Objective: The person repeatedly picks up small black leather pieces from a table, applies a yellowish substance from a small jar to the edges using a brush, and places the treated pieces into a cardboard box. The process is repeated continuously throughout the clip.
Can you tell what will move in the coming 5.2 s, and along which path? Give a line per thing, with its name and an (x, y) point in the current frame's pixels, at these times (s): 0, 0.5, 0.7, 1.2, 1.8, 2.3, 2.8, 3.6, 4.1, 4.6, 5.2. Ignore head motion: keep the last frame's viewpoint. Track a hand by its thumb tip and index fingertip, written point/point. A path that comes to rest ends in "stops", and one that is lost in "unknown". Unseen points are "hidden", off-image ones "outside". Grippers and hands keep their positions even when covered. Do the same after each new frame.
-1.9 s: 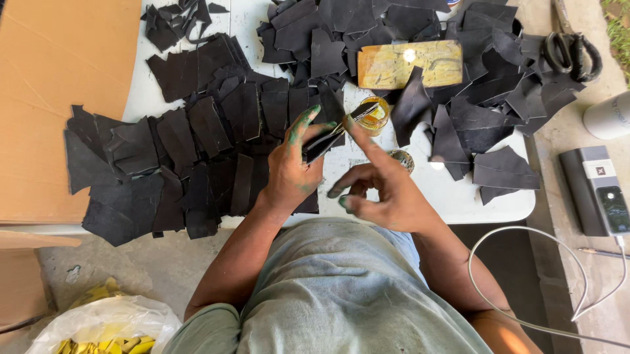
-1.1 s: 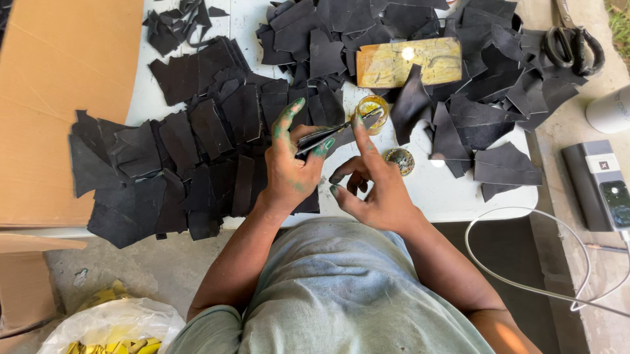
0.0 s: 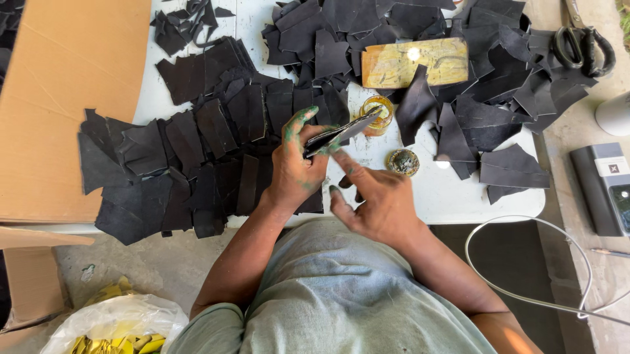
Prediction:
stack of black leather pieces: (341, 133) (336, 139) (340, 133) (342, 131) (341, 131) (344, 134) (342, 138) (145, 196) (201, 204) (216, 194) (216, 194)
left hand: (330, 141)/(310, 110) (330, 151)/(314, 118) (325, 150)/(311, 117) (329, 144)/(307, 108) (328, 146)/(307, 106) (325, 148)/(310, 136) (324, 142)/(295, 108) (163, 182)/(181, 138) (223, 172)/(223, 144) (242, 39)/(219, 36) (229, 48)/(220, 50)
right hand: (333, 193)/(331, 147) (339, 184)/(339, 133) (337, 188)/(334, 138) (332, 204)/(328, 150) (325, 205)/(319, 163) (356, 174)/(361, 128) (388, 144)/(403, 92) (422, 137)/(450, 101) (411, 139)/(438, 102) stops

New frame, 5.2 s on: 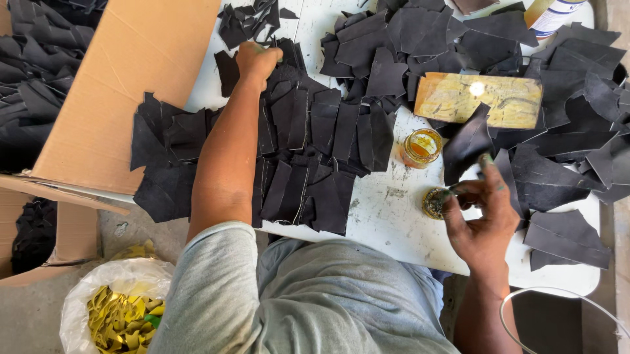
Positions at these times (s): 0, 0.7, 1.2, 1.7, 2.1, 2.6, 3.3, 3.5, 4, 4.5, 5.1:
stack of black leather pieces: (234, 71) (219, 7) (364, 137) (382, 171) (380, 187) (356, 166) (391, 198) (390, 201) (389, 217) (402, 222) (386, 215)
left hand: (278, 56)/(268, 58) outside (342, 176)/(355, 134) (373, 181)/(361, 185) (376, 181)/(373, 176) (347, 178)/(334, 171) (372, 211)/(363, 221) (368, 214)/(364, 224) (383, 214)/(362, 211) (387, 234)/(367, 228) (378, 223)/(364, 230)
right hand: (449, 195)/(486, 157) (285, 153)/(298, 87) (383, 139)/(464, 59) (407, 194)/(483, 119) (401, 196)/(464, 127) (412, 183)/(418, 155) (441, 261)/(459, 206) (438, 236)/(462, 176) (441, 210)/(498, 169) (445, 207)/(499, 178) (421, 258)/(435, 218)

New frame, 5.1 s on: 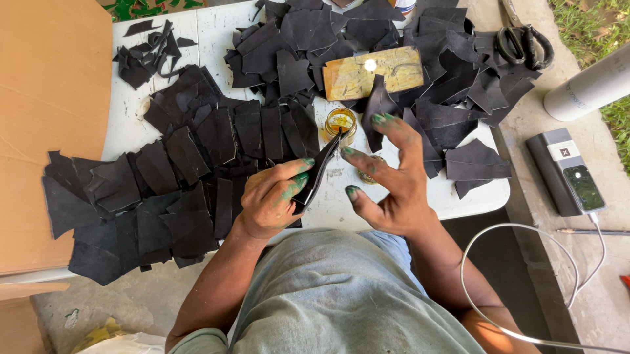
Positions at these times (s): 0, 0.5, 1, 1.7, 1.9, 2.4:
stack of black leather pieces: (318, 172) (320, 170) (315, 165) (288, 147) (298, 150) (301, 150)
left hand: (310, 176)/(298, 183) (307, 175)/(297, 183) (309, 177)/(293, 179) (282, 158)/(271, 150) (285, 158)/(282, 152) (288, 162)/(280, 157)
right hand: (350, 189)/(349, 152) (354, 164)/(363, 120) (338, 206)/(334, 169) (347, 146)/(352, 120) (346, 202)/(339, 126) (315, 219)/(299, 170)

